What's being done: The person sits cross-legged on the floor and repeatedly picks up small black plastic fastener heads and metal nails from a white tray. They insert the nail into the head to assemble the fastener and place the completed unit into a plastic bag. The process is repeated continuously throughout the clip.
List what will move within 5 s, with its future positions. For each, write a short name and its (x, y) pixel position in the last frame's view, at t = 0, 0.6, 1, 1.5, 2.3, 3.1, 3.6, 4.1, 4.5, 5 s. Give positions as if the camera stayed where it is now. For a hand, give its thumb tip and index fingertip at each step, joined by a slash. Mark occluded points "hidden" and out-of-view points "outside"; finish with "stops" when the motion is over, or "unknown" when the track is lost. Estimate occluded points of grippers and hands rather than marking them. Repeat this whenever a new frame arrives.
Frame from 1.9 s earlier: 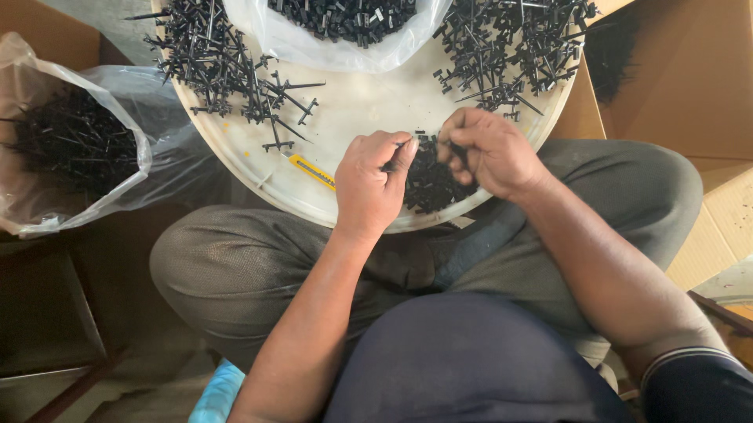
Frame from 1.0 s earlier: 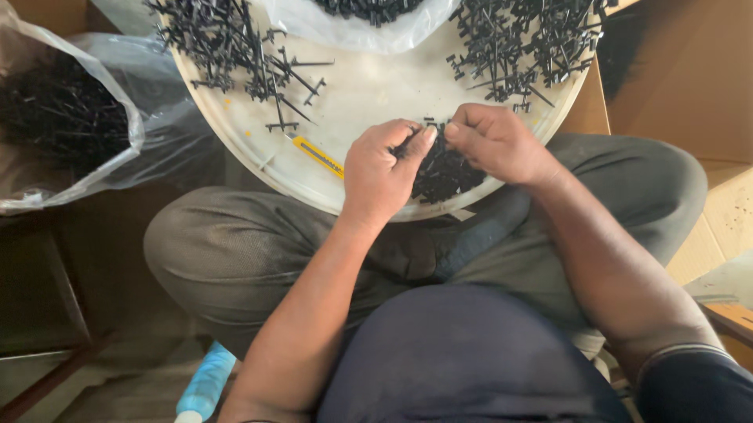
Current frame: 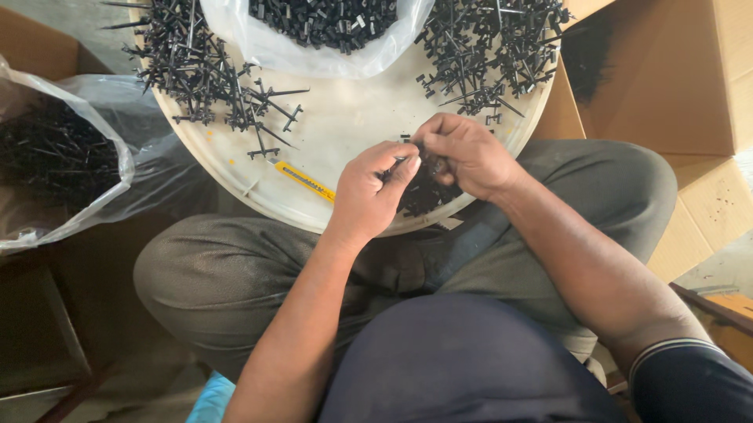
black plastic sprue bunch: (406, 159) (382, 160) (402, 158) (397, 178) (390, 155) (300, 143) (274, 128) (208, 133) (211, 119) hidden
left hand: (415, 163)/(413, 156) (397, 152)/(396, 151) (408, 157)/(405, 156) (406, 160)/(404, 160) (402, 151)/(401, 156) (304, 119)/(306, 111) (277, 110)/(292, 111) (213, 114)/(220, 118) (237, 99)/(212, 101) (278, 131)/(214, 88)
right hand: (431, 133)/(423, 140) (432, 149)/(423, 133) (426, 145)/(422, 145) (443, 114)/(438, 133) (423, 171)/(438, 171) (499, 143)/(500, 143) (480, 184)/(462, 185) (476, 148)/(473, 147) (459, 173)/(459, 163) (463, 175)/(466, 161)

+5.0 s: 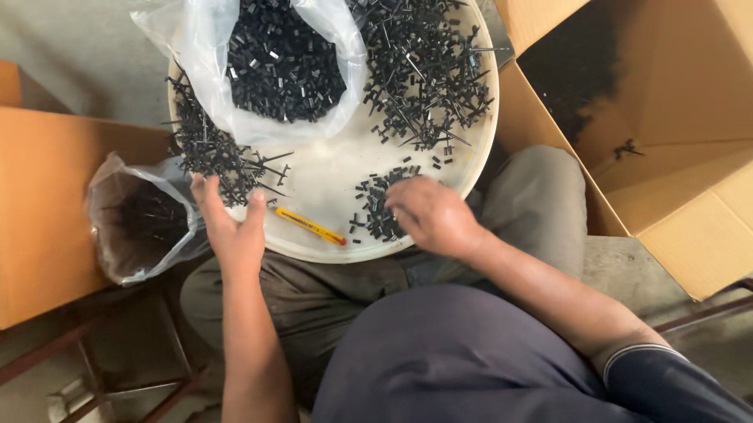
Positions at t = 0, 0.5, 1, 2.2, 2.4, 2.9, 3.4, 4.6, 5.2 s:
black plastic sprue bunch: hidden (425, 147) (421, 152) (369, 203) (377, 211) (386, 208) (394, 209) (368, 220) (365, 223)
left hand: (260, 197)/(215, 177) (256, 213)/(212, 206) (308, 226)/(295, 216) (372, 195)/(373, 192) (379, 199)/(382, 195) (382, 197)/(389, 194) (389, 206)/(389, 198) (365, 223)/(355, 212) (355, 231)/(346, 229)
right hand: (398, 210)/(394, 198) (428, 154)/(431, 133) (435, 160)/(434, 142) (397, 225)/(399, 205) (395, 229)/(401, 210) (405, 208)/(412, 210) (401, 216)/(399, 206) (384, 221)/(381, 211) (400, 203)/(390, 205)

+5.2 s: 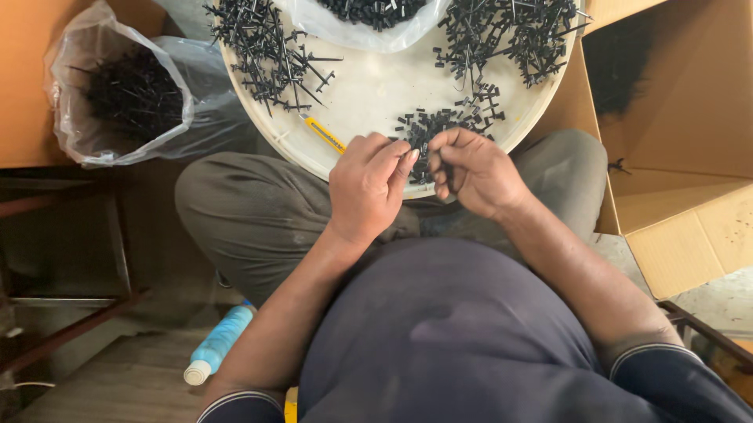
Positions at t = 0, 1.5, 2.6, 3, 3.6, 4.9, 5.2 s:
black plastic sprue bunch: (416, 153) (424, 162) (405, 149) (358, 124) (358, 179) (400, 180) (401, 188)
left hand: (413, 154)/(406, 149) (425, 158)/(413, 165) unknown
right hand: (451, 144)/(439, 145) (436, 144)/(435, 158) (414, 173)/(421, 170) (522, 114)/(516, 111) (519, 137)/(505, 138) (446, 166)/(449, 157) (413, 175)/(414, 163)

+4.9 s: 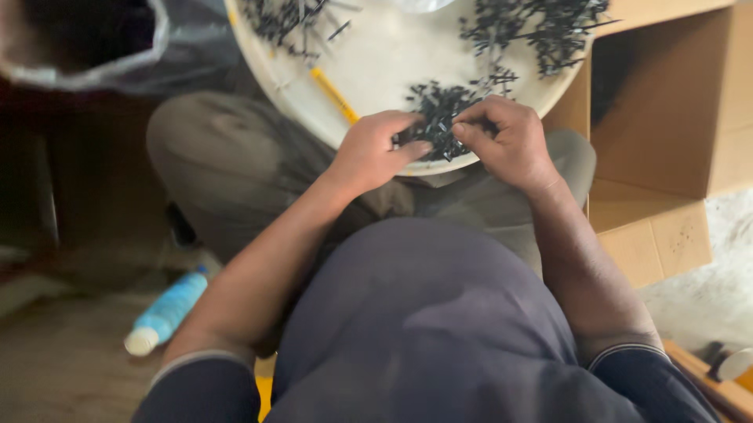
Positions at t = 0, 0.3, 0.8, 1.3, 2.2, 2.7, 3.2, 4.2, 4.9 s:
black plastic sprue bunch: (409, 136) (410, 144) (416, 122) (413, 127) (405, 121) (402, 119) (422, 128) (427, 137) (364, 118)
left hand: (426, 149)/(421, 125) (428, 144)/(419, 139) (422, 119)/(421, 124) (431, 124)/(424, 125) (426, 118)/(411, 140) (424, 107)/(401, 131) (435, 125)/(420, 134) (436, 133)/(416, 141) (368, 95)/(371, 101)
right hand: (460, 131)/(463, 122) (428, 133)/(429, 120) (434, 137)/(438, 125) (481, 105)/(469, 117) (443, 133)/(452, 135) (443, 144)/(445, 128) (453, 119)/(448, 130) (454, 123)/(446, 137) (512, 106)/(512, 109)

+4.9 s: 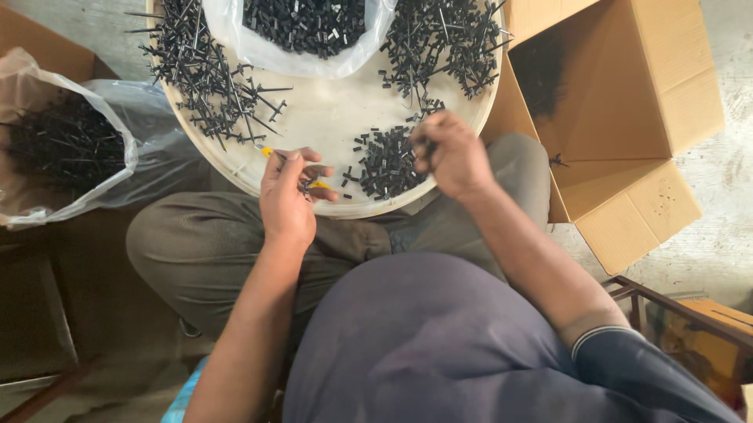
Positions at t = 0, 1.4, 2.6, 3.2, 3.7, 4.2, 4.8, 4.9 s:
black plastic sprue bunch: (301, 176) (324, 180) (335, 181) (360, 172) (360, 176) (366, 189) (374, 175) (373, 176)
black plastic sprue with heads: hidden (441, 113) (426, 126) (370, 163) hidden hidden hidden hidden
left hand: (298, 156)/(304, 160) (335, 172)/(347, 165) (357, 173)/(356, 161) (365, 171)/(363, 163) (368, 175)/(373, 177) (376, 183)/(372, 177) stops
right hand: (431, 126)/(433, 128) (467, 108)/(473, 95) (440, 125)/(446, 114) (382, 160)/(382, 148) (388, 157)/(388, 163) (417, 124)/(414, 136) (390, 171)/(400, 180) (393, 168)/(402, 181)

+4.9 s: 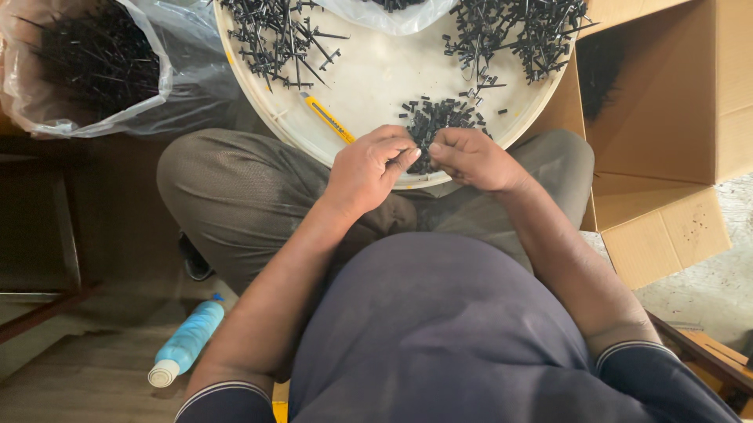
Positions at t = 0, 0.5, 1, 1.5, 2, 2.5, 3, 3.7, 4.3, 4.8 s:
black plastic sprue bunch: (412, 150) (386, 147) (381, 146) (395, 144) (410, 155) (410, 154) (409, 164) (380, 138) (442, 115) (402, 109)
left hand: (417, 153)/(412, 150) (402, 130)/(409, 144) (398, 129)/(389, 138) (406, 136)/(402, 141) (418, 147)/(405, 150) (415, 151)/(402, 154) (420, 151)/(407, 155) (397, 121)/(388, 125) (451, 113)/(443, 106) (417, 105)/(400, 121)
right hand: (432, 147)/(438, 163) (426, 136)/(434, 144) (448, 139)/(439, 135) (422, 141)/(425, 141) (425, 125)/(427, 144) (425, 144)/(423, 145) (453, 118)/(450, 132) (477, 136)/(468, 145) (447, 128)/(440, 144) (428, 137)/(435, 136)

